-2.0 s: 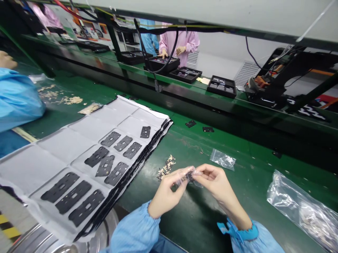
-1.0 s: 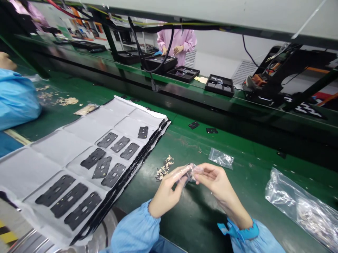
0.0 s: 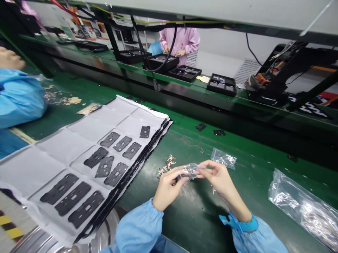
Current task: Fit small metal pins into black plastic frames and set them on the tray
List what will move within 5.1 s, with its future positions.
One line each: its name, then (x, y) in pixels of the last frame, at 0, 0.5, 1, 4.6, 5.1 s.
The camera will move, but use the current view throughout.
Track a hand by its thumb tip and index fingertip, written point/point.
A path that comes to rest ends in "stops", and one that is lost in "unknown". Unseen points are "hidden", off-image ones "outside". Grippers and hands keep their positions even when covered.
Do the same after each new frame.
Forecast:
small clear plastic bag: (190, 171) (193, 165) (185, 163) hidden hidden
black plastic frame: (176, 179) (171, 170) (167, 170) (240, 241) (239, 221)
left hand: (187, 177)/(190, 174) (176, 172)/(178, 164) (175, 169)/(177, 166) (134, 252)/(141, 251) (231, 220)/(225, 213)
right hand: (197, 168)/(199, 168) (202, 161)/(205, 161) (193, 159)/(195, 159) (233, 240)/(228, 227) (254, 232)/(250, 206)

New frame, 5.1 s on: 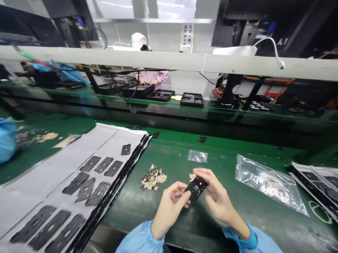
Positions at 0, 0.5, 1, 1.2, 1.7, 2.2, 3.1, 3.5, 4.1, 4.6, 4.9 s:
black plastic frame: (196, 189) (197, 178) (143, 178) (148, 175) (144, 175) (173, 175) (192, 172) stops
left hand: (191, 191)/(191, 190) (193, 179)/(192, 174) (152, 173)/(153, 173) (153, 173)/(154, 174) (154, 173)/(153, 175) (186, 180)/(181, 173) (201, 173)/(199, 176) (202, 174)/(200, 177) (198, 175)/(198, 178) (198, 173)/(197, 176) (199, 175)/(198, 179)
right hand: (205, 192)/(197, 173) (204, 174)/(203, 171) (194, 182)/(193, 184) (194, 180)/(193, 183) (195, 180)/(194, 183) (191, 174)/(188, 174) (204, 169)/(202, 171) (203, 170)/(203, 172) (203, 173)/(200, 176) stops

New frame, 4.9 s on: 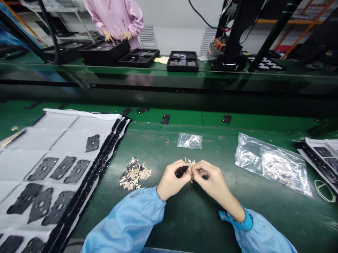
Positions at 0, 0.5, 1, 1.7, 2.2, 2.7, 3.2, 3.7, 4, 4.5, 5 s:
black plastic frame: (181, 171) (179, 168) (181, 171) (181, 170) (181, 177) (176, 167) (178, 168) (176, 157) (178, 158) stops
left hand: (190, 171)/(189, 176) (189, 172)/(189, 171) (191, 170)/(192, 170) (187, 169)/(188, 173) (191, 172)/(196, 169) (190, 165)/(192, 164) (192, 167)/(193, 166) (180, 157)/(177, 152) stops
right hand: (194, 171)/(192, 173) (198, 169)/(192, 166) (194, 171)/(193, 171) (201, 162)/(202, 162) (194, 168)/(195, 169) (196, 165)/(194, 165) (195, 166)/(195, 167) (198, 167)/(190, 167) (197, 166)/(189, 166) stops

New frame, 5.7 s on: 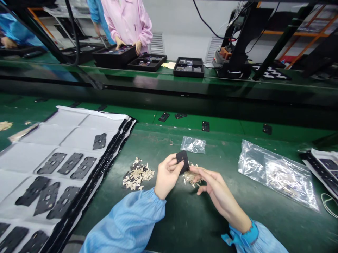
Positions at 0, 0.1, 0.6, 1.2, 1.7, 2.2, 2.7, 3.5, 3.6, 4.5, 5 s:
black plastic frame: (183, 162) (183, 161) (184, 163) (186, 166) (187, 166) (186, 166) (185, 165) (186, 169) (187, 172) (191, 175) (185, 161)
left hand: (186, 162)/(183, 156) (186, 162)/(183, 156) (187, 162)/(184, 156) (190, 165)/(187, 158) (189, 165)/(187, 158) (188, 167)/(186, 158) (187, 166)/(182, 165) (189, 169)/(189, 163) (189, 170)/(191, 166) (194, 179)/(202, 174) (193, 157)/(194, 153)
right hand: (199, 169)/(191, 169) (200, 168)/(192, 169) (202, 167)/(194, 168) (194, 174)/(194, 172) (197, 171)/(194, 173) (197, 172)/(196, 171) (198, 172)/(195, 174) (198, 172)/(197, 171) (198, 173)/(196, 173) (202, 177)/(193, 176) (204, 180)/(194, 169)

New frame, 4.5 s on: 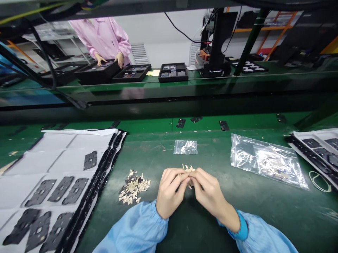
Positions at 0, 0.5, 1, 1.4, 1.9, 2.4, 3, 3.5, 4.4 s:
black plastic frame: (186, 177) (179, 164) (147, 142) (123, 125) stops
black plastic frame: (181, 123) (181, 123) (181, 123) (190, 119) (173, 129) (54, 159) (67, 158) stops
black plastic frame: (196, 119) (196, 119) (196, 119) (207, 116) (208, 118) (163, 130) (72, 153) (75, 162) (77, 160)
left hand: (187, 181)/(193, 174) (183, 159)/(184, 155) (176, 117)/(169, 113) (193, 118)/(192, 117) (179, 128)/(178, 126) (51, 155)/(52, 154) (81, 153)/(88, 152) (79, 159)/(80, 158) (84, 159)/(82, 154)
right hand: (194, 177)/(185, 178) (197, 179)/(185, 171) (204, 162)/(196, 158) (205, 116)/(205, 113) (207, 117)/(208, 116) unknown

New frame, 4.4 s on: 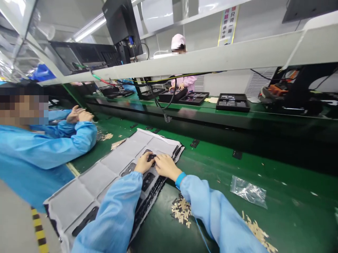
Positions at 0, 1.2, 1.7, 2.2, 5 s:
black plastic frame: (155, 130) hidden (164, 131) (201, 151) (301, 230)
left hand: (155, 159)/(154, 154) (150, 139)/(149, 138) (168, 127)/(166, 126) (200, 150)/(197, 150) (284, 218)/(282, 212)

